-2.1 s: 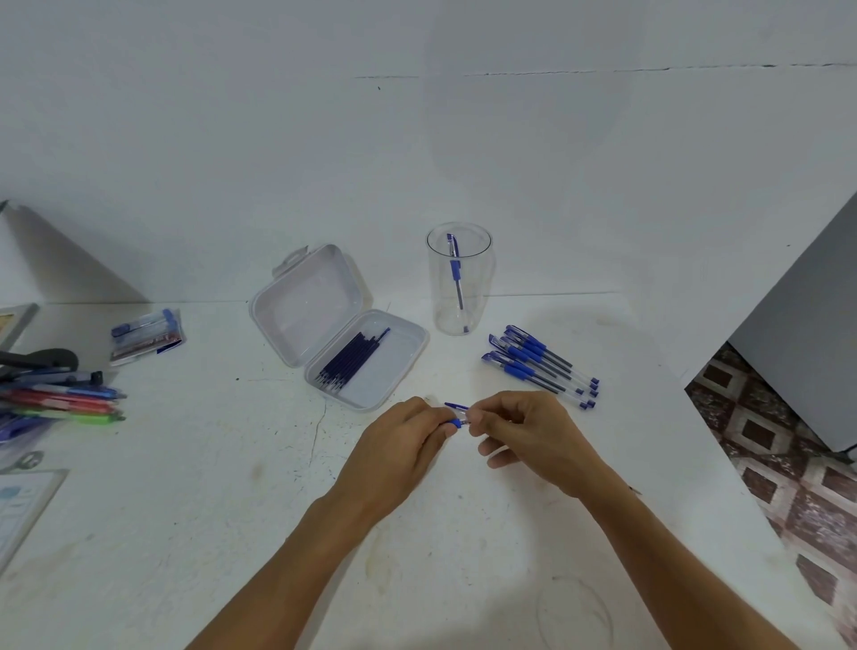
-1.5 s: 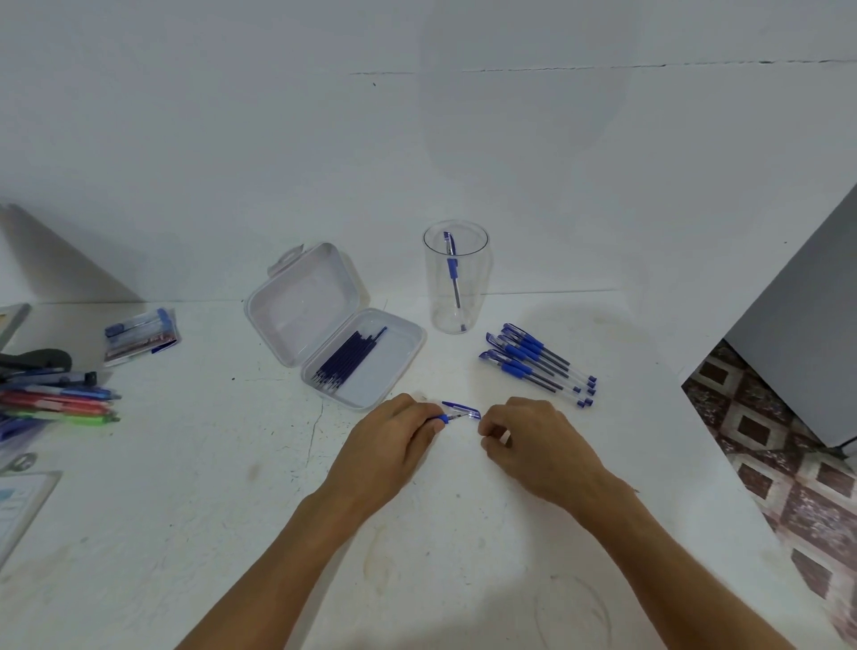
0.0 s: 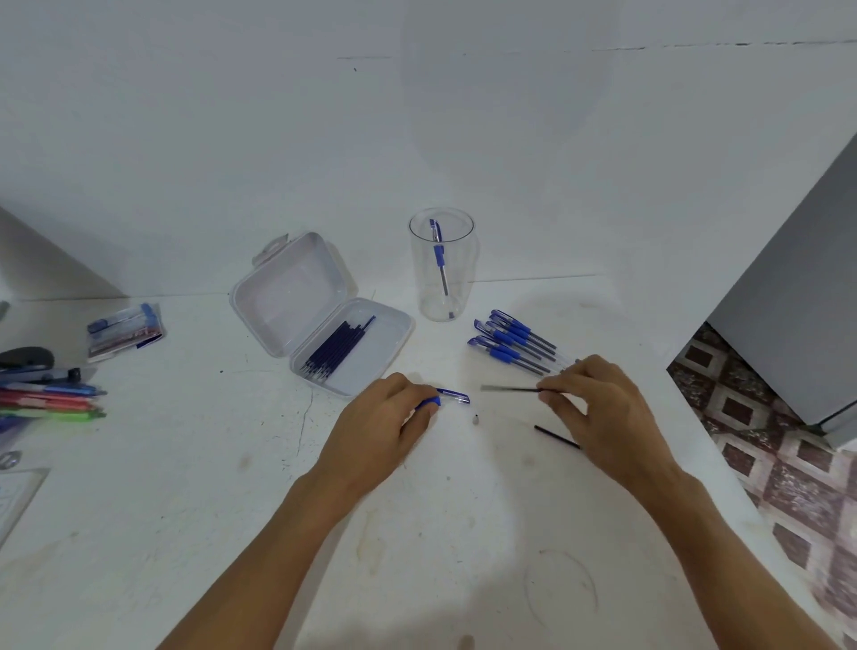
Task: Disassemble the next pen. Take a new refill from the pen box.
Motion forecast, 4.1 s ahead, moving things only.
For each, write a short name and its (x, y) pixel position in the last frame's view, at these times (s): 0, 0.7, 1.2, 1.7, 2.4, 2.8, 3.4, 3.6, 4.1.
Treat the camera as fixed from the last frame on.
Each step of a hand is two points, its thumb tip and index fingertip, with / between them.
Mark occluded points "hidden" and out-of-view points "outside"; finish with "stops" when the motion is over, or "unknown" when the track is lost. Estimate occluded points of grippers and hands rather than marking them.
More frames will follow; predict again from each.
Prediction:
clear pen barrel with blue grip: (424, 405) (456, 410) (457, 406) (453, 409) (444, 408) (385, 405) (331, 400) stops
dark ink refill: (522, 389) (574, 445) (573, 440) (568, 436) (545, 437) stops
left hand: (432, 401)/(437, 395) (465, 407)/(471, 398) (465, 405)/(469, 396) (461, 407)/(466, 395) (454, 405)/(459, 394) (382, 406)/(387, 399) (331, 399)/(339, 394) (335, 397)/(339, 394) (338, 395)/(341, 390)
right hand: (549, 396)/(542, 386) (579, 466)/(574, 454) (554, 447)/(549, 430) (553, 447)/(538, 423) (531, 421)/(524, 411) (412, 353)/(404, 345) (355, 344)/(345, 341) (352, 347)/(346, 342) (355, 352)/(352, 340)

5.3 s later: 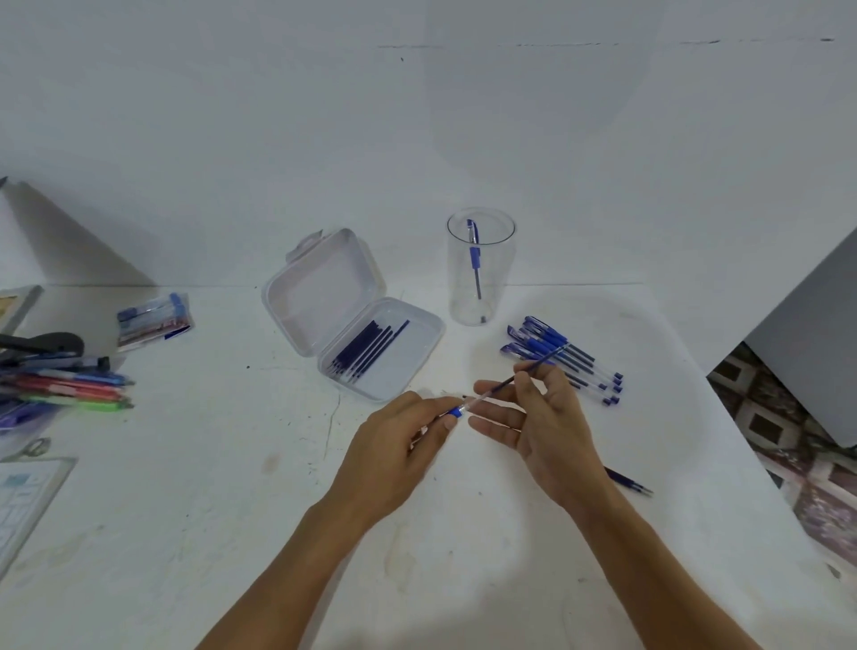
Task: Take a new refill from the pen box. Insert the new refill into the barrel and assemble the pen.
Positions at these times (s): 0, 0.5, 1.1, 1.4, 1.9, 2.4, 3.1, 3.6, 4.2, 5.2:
clear pen barrel with blue grip: (437, 422) (442, 414) (444, 413) (443, 415) (442, 425) (447, 428) (453, 426) (453, 426) (454, 427) (459, 422)
small metal pen tip: (509, 433) (509, 433) (509, 433) (509, 433) (508, 429) (493, 409) (490, 414) hidden hidden hidden
blue ink refill: (516, 377) (518, 367) (479, 396) (475, 398) (471, 411) hidden hidden hidden hidden hidden
left hand: (451, 414)/(462, 394) (458, 406)/(465, 388) (462, 405)/(468, 390) (460, 408)/(465, 393) (459, 418)/(464, 404) (468, 421)/(473, 411) (474, 419)/(482, 405) (475, 418)/(482, 403) (473, 422)/(479, 409) (471, 422)/(476, 412)
right hand: (522, 372)/(510, 370) (522, 365)/(510, 359) (494, 389)/(482, 383) (514, 381)/(499, 372) (500, 429)/(498, 416) (502, 409)/(492, 398) (491, 401)/(488, 418) (482, 406)/(480, 397) (485, 407)/(484, 420) (487, 412)/(481, 418)

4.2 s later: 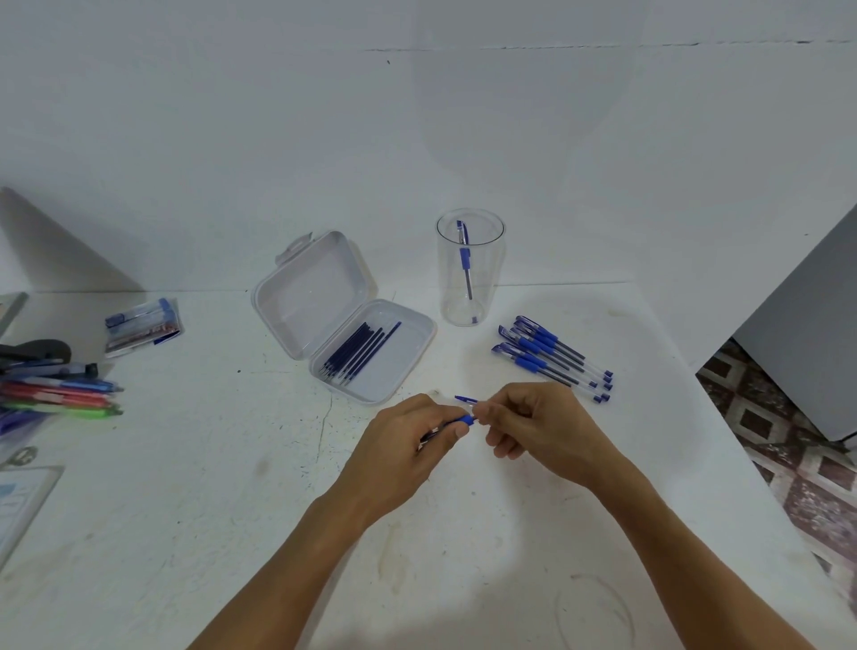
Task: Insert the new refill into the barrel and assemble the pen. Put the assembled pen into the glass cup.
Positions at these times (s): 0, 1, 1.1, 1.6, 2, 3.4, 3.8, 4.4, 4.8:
clear pen barrel with blue grip: (446, 428) (451, 422) (448, 421) (421, 408) (426, 407) (446, 423) (468, 387) (502, 247) (482, 213)
clear pen cap with blue clip: (467, 399) (467, 399) (467, 399) (467, 399) (487, 372) (483, 411) (504, 364) (550, 207) (516, 167)
left hand: (465, 421)/(470, 409) (463, 422)/(467, 412) (460, 422)/(462, 410) (436, 402)/(438, 390) (439, 401)/(444, 389) (459, 413)/(451, 413) (469, 380)/(470, 396) (441, 343)/(439, 319) (455, 281)/(447, 246)
right hand: (477, 407)/(476, 420) (479, 412)/(473, 418) (476, 408)/(470, 416) (473, 400)/(481, 380) (490, 382)/(484, 376) (480, 413)/(472, 408) (488, 375)/(480, 364) (537, 228)/(541, 207) (509, 189)/(510, 164)

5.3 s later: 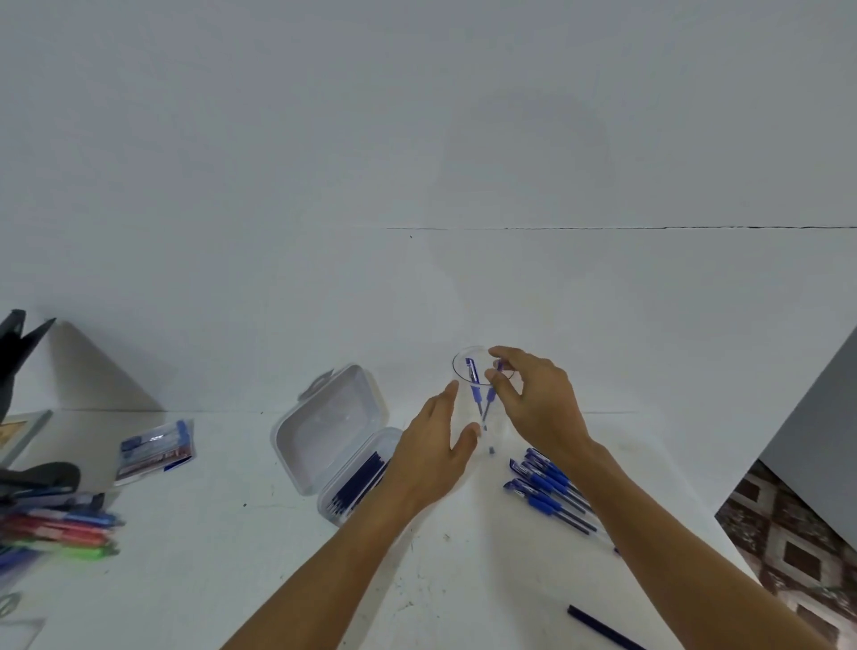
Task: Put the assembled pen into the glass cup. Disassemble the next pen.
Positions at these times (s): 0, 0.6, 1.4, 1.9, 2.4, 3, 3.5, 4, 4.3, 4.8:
clear pen barrel with blue grip: hidden (572, 519) (546, 513) (546, 541) (532, 510) (476, 576) (469, 601) (450, 591) (451, 581) (452, 580)
clear pen cap with blue clip: hidden (519, 486) (518, 497) (506, 529) (506, 497) (497, 555) (504, 584) (521, 560) (514, 533) (504, 542)
left hand: (475, 417)/(455, 376) (480, 412)/(446, 377) (521, 519)/(520, 499) (494, 518)/(498, 507) (483, 516)/(486, 505) (477, 569)/(485, 566) (492, 595)/(483, 592) (468, 581)/(450, 603) (466, 573)/(463, 565) (468, 572)/(466, 563)
right hand: (494, 371)/(491, 352) (508, 380)/(505, 358) (540, 510)/(542, 502) (540, 498)/(539, 501) (522, 504)/(527, 500) (501, 566)/(501, 532) (490, 590)/(485, 575) (511, 561)/(514, 550) (506, 535)/(504, 524) (497, 541)/(501, 529)

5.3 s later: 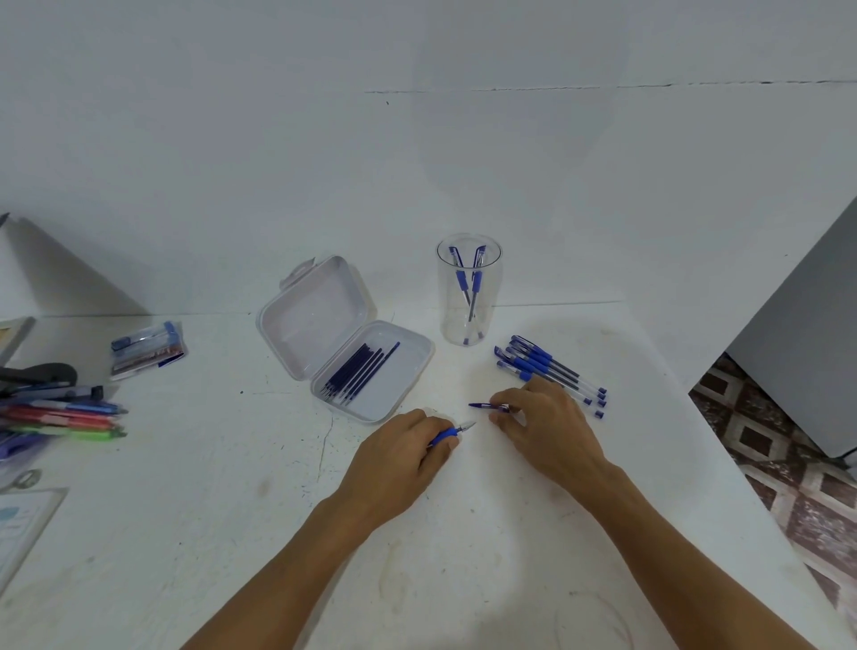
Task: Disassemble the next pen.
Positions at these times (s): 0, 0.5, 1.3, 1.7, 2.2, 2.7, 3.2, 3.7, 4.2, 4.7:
clear pen barrel with blue grip: (441, 437) (456, 429) (457, 429) (458, 430) (451, 431) (440, 432) (442, 434) (450, 434) (451, 438) (443, 432)
small metal pen tip: (466, 426) (474, 427) (478, 425) (483, 426) (490, 419) (479, 425) (480, 427) (483, 427) stops
dark ink refill: hidden hidden hidden hidden (470, 427) (458, 426) (461, 428) (466, 432) (476, 431) (535, 419)
right hand: (492, 410)/(491, 391) (474, 413)/(469, 423) (474, 417)/(469, 409) (475, 428)/(466, 419) (490, 414)/(483, 406) (477, 423)/(478, 412) (477, 427)/(480, 409) (473, 429)/(467, 408) (468, 437)/(459, 404) (554, 438)/(549, 423)

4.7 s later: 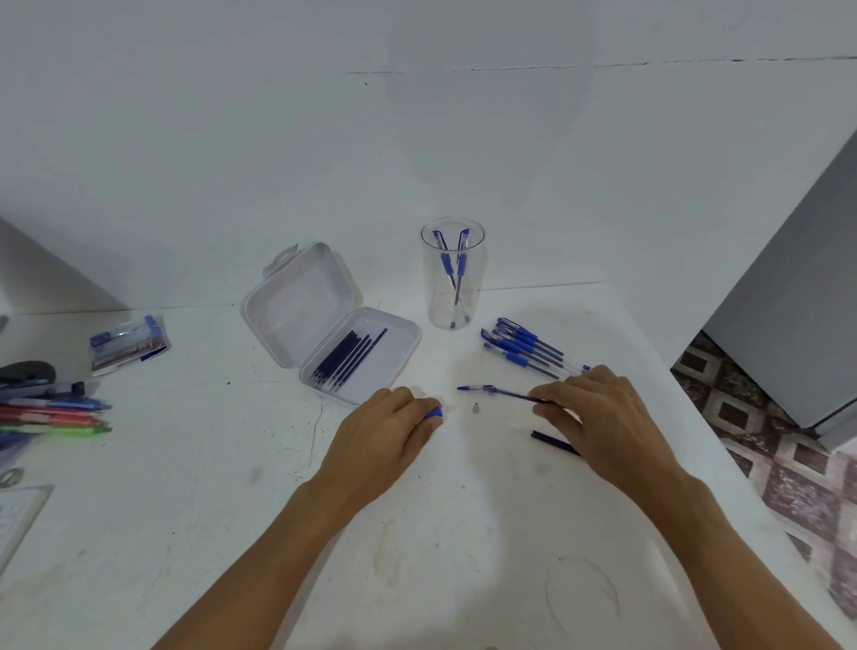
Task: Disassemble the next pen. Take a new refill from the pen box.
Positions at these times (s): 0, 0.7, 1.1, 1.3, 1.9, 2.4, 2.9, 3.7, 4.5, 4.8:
clear pen barrel with blue grip: (433, 413) (447, 420) (455, 421) (456, 421) (458, 419) (435, 412) (356, 401) (336, 396) (381, 396) (395, 400)
dark ink refill: (522, 397) (566, 460) (580, 458) (577, 455) (571, 452) stops
blue ink refill: (362, 358) (362, 358) (362, 358) (362, 358) (362, 358) (362, 358) (362, 358) (360, 367) (441, 335) (453, 341)
left hand: (436, 415)/(437, 406) (456, 420)/(455, 409) (464, 420)/(464, 412) (467, 421)/(464, 414) (467, 417)/(466, 410) (444, 410)/(442, 401) (362, 399)/(360, 391) (346, 394)/(344, 386) (390, 394)/(390, 384) (405, 398)/(405, 386)
right hand: (541, 414)/(535, 400) (584, 476)/(577, 467) (568, 458)/(571, 429) (564, 450)/(562, 430) (558, 441)/(556, 425) (487, 390)/(486, 379) (389, 348)/(385, 348) (368, 349)/(361, 345) (438, 347)/(427, 347) (447, 355)/(437, 353)

